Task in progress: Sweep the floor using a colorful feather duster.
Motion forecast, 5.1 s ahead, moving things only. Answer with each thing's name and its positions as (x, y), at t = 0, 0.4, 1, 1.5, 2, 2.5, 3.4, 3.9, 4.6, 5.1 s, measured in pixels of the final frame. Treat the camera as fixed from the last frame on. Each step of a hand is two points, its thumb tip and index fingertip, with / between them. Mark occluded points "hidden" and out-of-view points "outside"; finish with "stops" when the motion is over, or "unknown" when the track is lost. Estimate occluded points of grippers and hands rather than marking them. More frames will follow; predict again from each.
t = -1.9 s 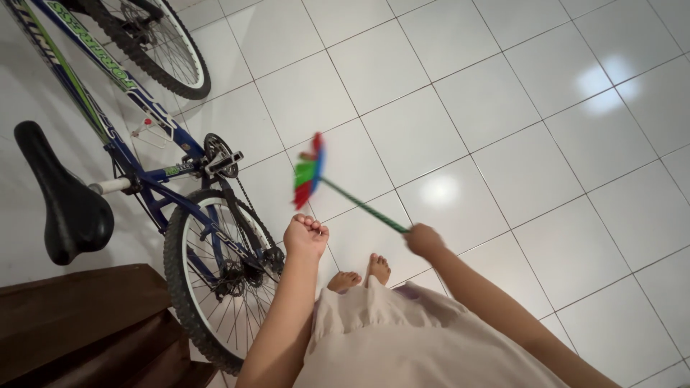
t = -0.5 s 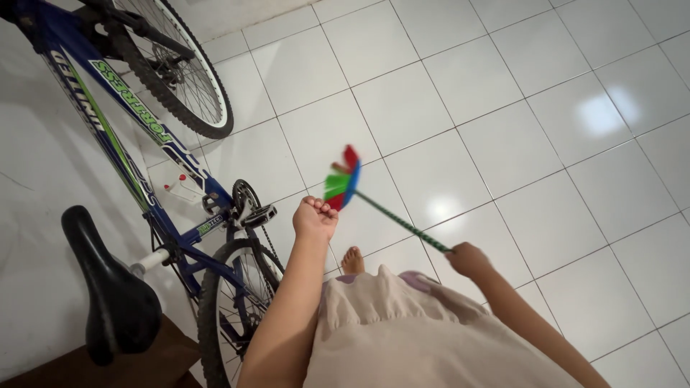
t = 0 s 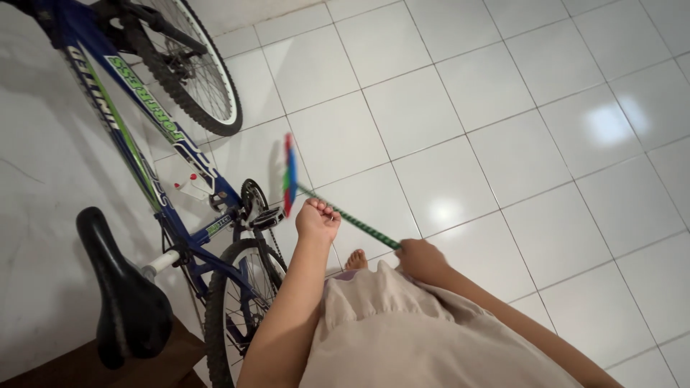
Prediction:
colorful broom with green striped handle: (332, 208) (334, 177) (420, 175) (365, 176) (468, 123) (475, 162) (492, 98) (538, 167) (383, 178) (319, 138)
left hand: (319, 204)/(314, 204) (301, 206)/(295, 205) (353, 183)/(348, 180) (351, 184)/(348, 185) (379, 167)/(376, 165) (415, 158)/(412, 154) (390, 167)/(388, 162) (427, 144)/(427, 140) (382, 123)/(379, 120) (317, 133)/(312, 132)
right hand: (397, 252)/(402, 256) (390, 212)/(395, 213) (471, 238)/(474, 248) (427, 212)/(430, 213) (493, 183)/(503, 184) (523, 244)/(520, 252) (518, 144)/(524, 160) (539, 235)/(534, 242) (444, 215)/(447, 220) (381, 158)/(384, 161)

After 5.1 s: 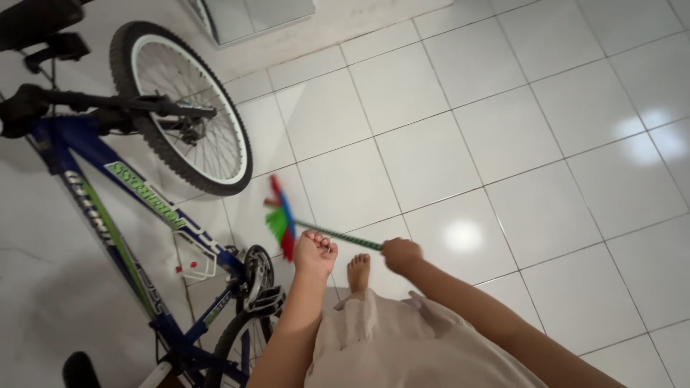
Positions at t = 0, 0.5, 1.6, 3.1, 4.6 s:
colorful broom with green striped handle: (320, 230) (350, 221) (461, 168) (515, 157) (512, 134)
left hand: (316, 234)/(311, 236) (289, 221)/(282, 223) (346, 194)/(341, 192) (397, 183)/(394, 181) (462, 86)/(460, 81)
right hand: (384, 254)/(388, 255) (422, 262)/(426, 273) (505, 233)/(511, 248) (544, 227)/(547, 243) (535, 208)/(528, 220)

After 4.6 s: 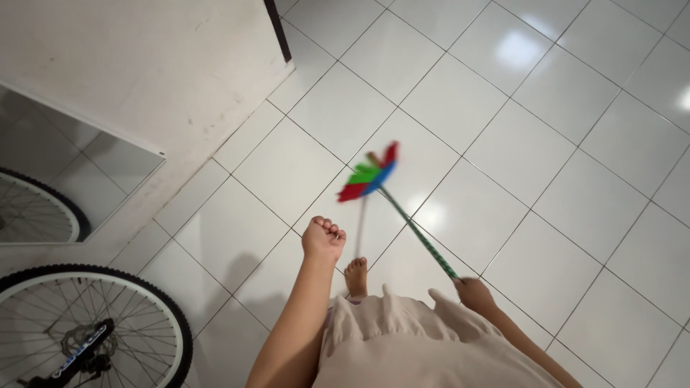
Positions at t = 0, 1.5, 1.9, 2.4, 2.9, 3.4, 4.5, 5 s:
colorful broom with green striped handle: (400, 210) (365, 119) (437, 211) (389, 239) (462, 195) (512, 275) (549, 303) (467, 257)
left hand: (325, 223)/(320, 223) (296, 213)/(291, 213) (357, 193)/(353, 191) (380, 204)/(377, 203) (390, 220)/(388, 218) (439, 232)/(437, 231) (495, 264)/(495, 262) (492, 224)/(492, 223)
right hand: (453, 279)/(455, 288) (405, 173)/(410, 186) (475, 293)/(476, 301) (432, 276)/(434, 282) (487, 262)/(486, 279) (528, 386)/outside outside (494, 304)/(494, 309)

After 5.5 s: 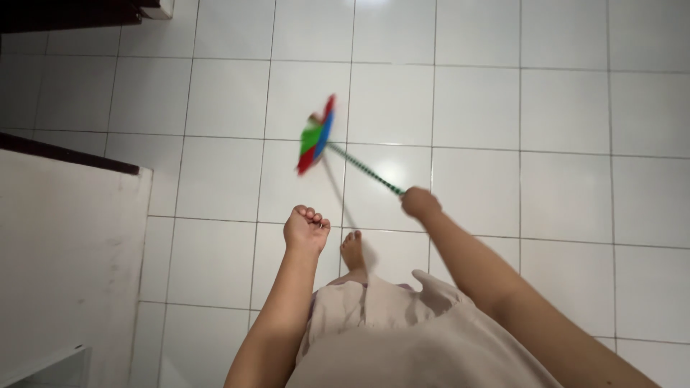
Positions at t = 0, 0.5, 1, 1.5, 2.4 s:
colorful broom with green striped handle: (348, 157) (433, 191) (387, 163) (462, 188) (443, 245)
left hand: (307, 211)/(302, 213) (344, 178)/(339, 179) (377, 176)/(373, 175) (397, 187)/(395, 186) (446, 216)/(444, 214)
right hand: (401, 197)/(408, 201) (467, 273)/(471, 291) (432, 245)/(438, 252) (478, 263)/(475, 268) (468, 301)/(467, 303)

